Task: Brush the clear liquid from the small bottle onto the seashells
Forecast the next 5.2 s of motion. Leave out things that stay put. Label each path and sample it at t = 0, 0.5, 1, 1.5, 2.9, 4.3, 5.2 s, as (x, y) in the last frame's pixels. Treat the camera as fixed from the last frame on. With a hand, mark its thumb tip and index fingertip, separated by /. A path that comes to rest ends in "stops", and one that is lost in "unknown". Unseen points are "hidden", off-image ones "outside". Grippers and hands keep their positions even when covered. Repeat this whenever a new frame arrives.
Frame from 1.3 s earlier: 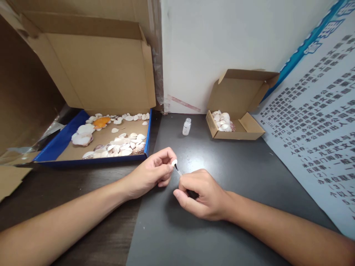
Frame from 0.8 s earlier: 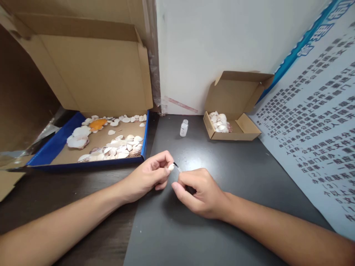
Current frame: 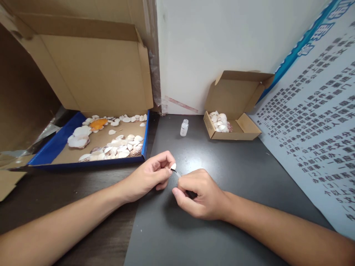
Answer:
left hand: (177, 171)/(170, 170) (178, 168)/(171, 170) (175, 168)/(170, 168) (170, 162)/(166, 165) (173, 164)/(168, 167) (177, 170)/(169, 171) (178, 170)/(169, 170)
right hand: (176, 192)/(191, 202) (179, 184)/(194, 196) (177, 190)/(191, 200) (177, 188)/(191, 199) (177, 186)/(189, 195) (178, 187)/(193, 198) (178, 195)/(194, 205)

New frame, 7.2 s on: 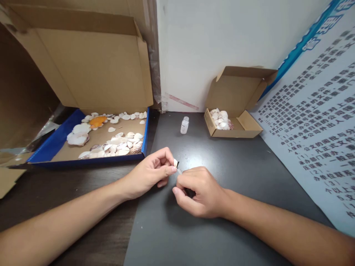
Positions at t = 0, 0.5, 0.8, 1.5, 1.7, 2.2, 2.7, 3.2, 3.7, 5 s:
right hand: (177, 190)/(189, 199) (179, 188)/(191, 199) (180, 184)/(190, 195) (179, 189)/(192, 199) (180, 195)/(196, 203) (183, 194)/(200, 205) (182, 192)/(198, 203) (182, 188)/(197, 199) stops

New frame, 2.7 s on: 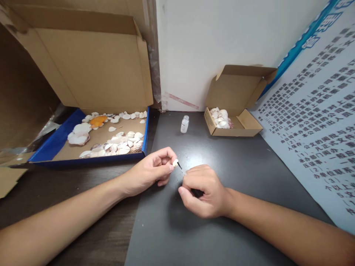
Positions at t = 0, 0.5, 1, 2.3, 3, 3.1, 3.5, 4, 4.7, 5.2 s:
left hand: (179, 165)/(172, 166) (180, 168)/(173, 169) (180, 168)/(174, 169) (176, 161)/(173, 165) (176, 162)/(167, 168) (176, 162)/(165, 168) (175, 159)/(167, 163) (174, 158)/(168, 160) (178, 167)/(173, 170) (177, 166)/(171, 171)
right hand: (182, 190)/(198, 200) (182, 185)/(198, 197) (182, 190)/(197, 200) (181, 188)/(196, 198) (179, 189)/(187, 200) (176, 193)/(184, 205) (183, 197)/(183, 206) (184, 188)/(184, 194) (184, 189)/(190, 199) (189, 195)/(187, 196)

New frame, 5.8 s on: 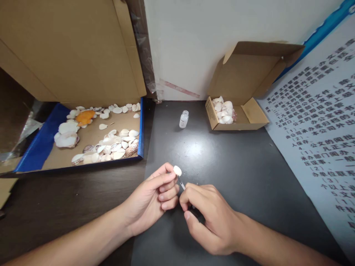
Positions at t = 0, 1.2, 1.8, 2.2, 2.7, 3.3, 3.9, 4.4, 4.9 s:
small brush with black cap handle: (186, 191) (193, 193) (195, 184) (194, 192) (197, 188) (197, 184) (192, 188) (195, 187) (195, 182)
small white seashell: (177, 171) (178, 178) (181, 181) (180, 179) (179, 178) (177, 177) (178, 178) stops
left hand: (176, 173)/(170, 178) (183, 177)/(176, 181) (183, 180)/(181, 186) (180, 175)/(177, 185) (178, 177)/(175, 186) (178, 180)/(176, 183) (178, 180)/(175, 184) (180, 179)/(177, 183) (184, 179)/(178, 183)
right hand: (191, 215)/(190, 218) (192, 206)/(188, 201) (195, 199)/(194, 198) (201, 208)/(204, 209) (200, 201)/(203, 203) (200, 197)/(199, 197) (197, 202)/(194, 204) (199, 203)/(200, 206) (199, 195)/(196, 188)

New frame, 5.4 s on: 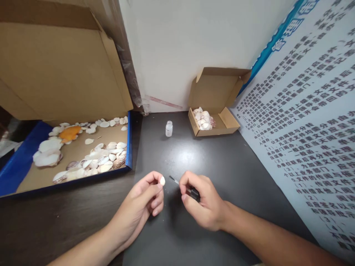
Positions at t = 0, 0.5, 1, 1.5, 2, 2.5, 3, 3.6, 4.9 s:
small brush with black cap handle: (185, 188) (184, 183) (180, 194) (183, 184) (178, 196) (181, 187) (179, 188) (182, 187) (186, 186)
small white seashell: (163, 181) (164, 182) (165, 182) (165, 183) (164, 187) (86, 167) hidden hidden hidden
small white seashell: (89, 141) (89, 141) (89, 141) (89, 141) (89, 141) (89, 141) (89, 141) hidden (168, 171)
left hand: (167, 182)/(162, 185) (167, 183)/(163, 187) (166, 185)/(163, 186) (166, 187)/(164, 188) (165, 190)/(164, 188) (90, 168)/(91, 172) (72, 147)/(77, 145) (87, 141)/(80, 140) (174, 175)/(169, 175)
right hand: (185, 197)/(186, 197) (183, 188)/(186, 194) (183, 198)/(184, 207) (185, 189)/(184, 202) (184, 195)/(182, 207) (182, 185)/(183, 199) (179, 189)/(182, 201) (178, 191)/(181, 200) (188, 200)/(187, 201)

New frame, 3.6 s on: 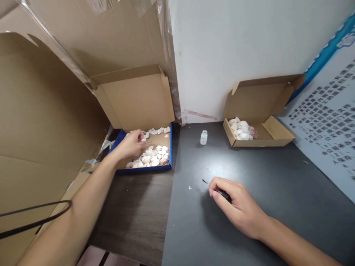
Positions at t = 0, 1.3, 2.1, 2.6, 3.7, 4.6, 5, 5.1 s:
small brush with black cap handle: (217, 190) (222, 189) (223, 181) (221, 189) (221, 182) (220, 189) (218, 191) (219, 186)
left hand: (146, 143)/(143, 142) (209, 177)/(204, 178) (211, 180)/(205, 179) stops
right hand: (213, 193)/(216, 201) (223, 201)/(223, 202) (225, 191)/(227, 196) (223, 197)/(226, 202) (224, 194)/(224, 197) (225, 202)/(224, 207) (224, 202)/(223, 205) (224, 198)/(223, 201)

